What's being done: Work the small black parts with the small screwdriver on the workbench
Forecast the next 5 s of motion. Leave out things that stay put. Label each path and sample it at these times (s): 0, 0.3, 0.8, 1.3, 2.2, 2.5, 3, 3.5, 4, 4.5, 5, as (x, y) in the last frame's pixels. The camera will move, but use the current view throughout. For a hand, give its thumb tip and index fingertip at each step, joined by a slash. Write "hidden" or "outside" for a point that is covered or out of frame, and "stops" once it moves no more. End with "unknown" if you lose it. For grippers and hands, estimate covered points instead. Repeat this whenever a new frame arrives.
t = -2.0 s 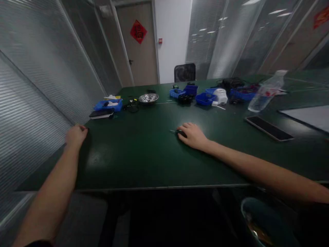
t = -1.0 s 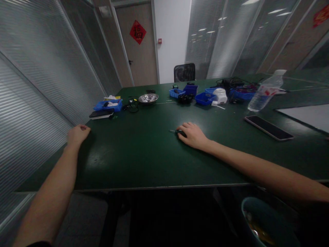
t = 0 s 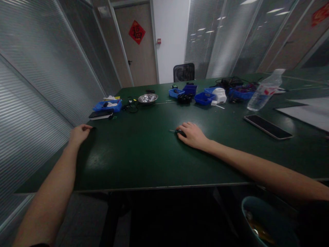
small black-handled screwdriver: (180, 132) (180, 132) (180, 132) (180, 132) (178, 142) (178, 143) (178, 144) (178, 144) (177, 144) (177, 145) (175, 146)
small black plastic part: (93, 128) (100, 127) (115, 124) (154, 142) (158, 144) stops
left hand: (90, 130)/(91, 129) (97, 129)/(98, 128) (114, 125)/(112, 123) (152, 141)/(151, 140) (156, 141)/(156, 141) (157, 143)/(158, 142) (158, 148)/(161, 140) stops
right hand: (178, 134)/(177, 131) (178, 134)/(177, 131) (178, 134)/(177, 131) (178, 134)/(177, 131) (176, 146)/(172, 142) (176, 148)/(172, 144) (176, 148)/(171, 143) (175, 148)/(170, 143) (175, 149)/(170, 143) stops

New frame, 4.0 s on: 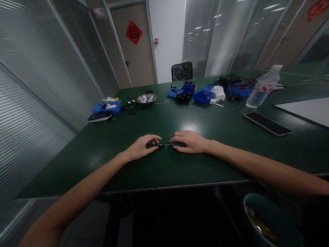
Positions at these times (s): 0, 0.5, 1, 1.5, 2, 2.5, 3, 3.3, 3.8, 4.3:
small black plastic part: (158, 145) (159, 146) (159, 146) (160, 147) (164, 149) (161, 147) (153, 141) (152, 140) (154, 142) (156, 148)
left hand: (157, 148)/(162, 140) (159, 149)/(162, 141) (159, 148)/(162, 140) (159, 147)/(162, 140) (162, 151)/(165, 140) (160, 149)/(164, 139) (155, 142)/(158, 135) (154, 142)/(156, 140) (156, 144)/(159, 142) (157, 151)/(163, 148)

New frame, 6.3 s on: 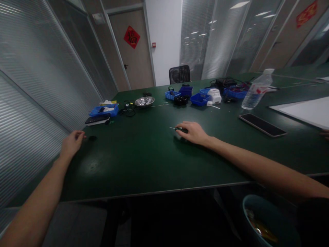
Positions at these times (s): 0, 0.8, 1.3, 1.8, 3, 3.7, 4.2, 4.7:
small black plastic part: (92, 138) (92, 138) (92, 138) (92, 137) (84, 138) hidden hidden hidden
left hand: (84, 134)/(83, 133) (87, 136)/(85, 134) (88, 136)/(88, 134) (91, 138)/(92, 136) (84, 137)/(83, 136) (83, 138)/(83, 137) stops

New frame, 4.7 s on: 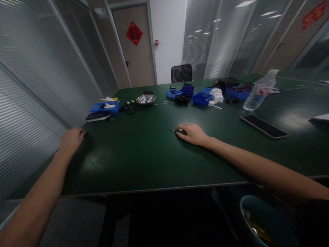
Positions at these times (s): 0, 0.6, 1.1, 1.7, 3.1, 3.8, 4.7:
small black-handled screwdriver: (180, 131) (180, 131) (180, 132) (180, 136) (178, 140) (175, 141) (179, 134)
small black plastic part: hidden hidden (116, 132) (164, 141) (163, 142) (164, 142) (153, 139)
left hand: (86, 134)/(85, 135) (85, 134)/(84, 134) (118, 133)/(118, 130) (166, 144)/(166, 136) (165, 143)/(167, 134) (165, 144)/(168, 134) (154, 143)/(157, 135)
right hand: (178, 134)/(176, 131) (178, 134)/(176, 131) (177, 134)/(176, 131) (177, 139)/(175, 135) (176, 144)/(173, 139) (172, 145)/(168, 141) (175, 137)/(172, 132)

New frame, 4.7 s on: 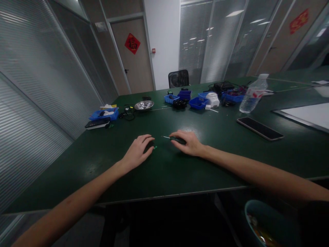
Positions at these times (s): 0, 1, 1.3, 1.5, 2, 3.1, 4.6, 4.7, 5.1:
small black-handled screwdriver: (176, 139) (182, 133) stops
small black plastic part: (151, 145) (151, 146) (129, 146) (111, 145) (77, 145) (78, 144) hidden hidden hidden
left hand: (153, 149)/(156, 141) (155, 147)/(155, 148) (128, 138)/(127, 139) (97, 139)/(94, 142) (85, 142)/(82, 145) (76, 144)/(73, 145) (81, 142)/(80, 142) stops
right hand: (173, 142)/(170, 137) (179, 136)/(178, 132) stops

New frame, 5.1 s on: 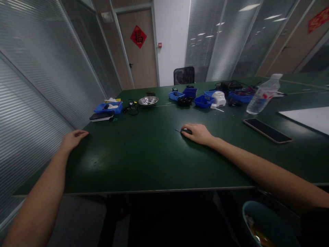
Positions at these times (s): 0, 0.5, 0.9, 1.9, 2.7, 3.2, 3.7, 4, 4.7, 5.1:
small black-handled screwdriver: (186, 131) (186, 131) (186, 131) (186, 131) (186, 131) (185, 134) (183, 138) (183, 140) (183, 143) (183, 144)
small black plastic part: hidden hidden hidden hidden hidden (156, 139) (167, 145) stops
right hand: (183, 133)/(181, 130) (183, 133)/(181, 130) (183, 133)/(181, 130) (183, 133)/(181, 130) (183, 133)/(181, 130) (181, 136)/(179, 133) (179, 140)/(177, 139) (180, 141)/(177, 142) (181, 147)/(178, 144) (180, 148)/(178, 144)

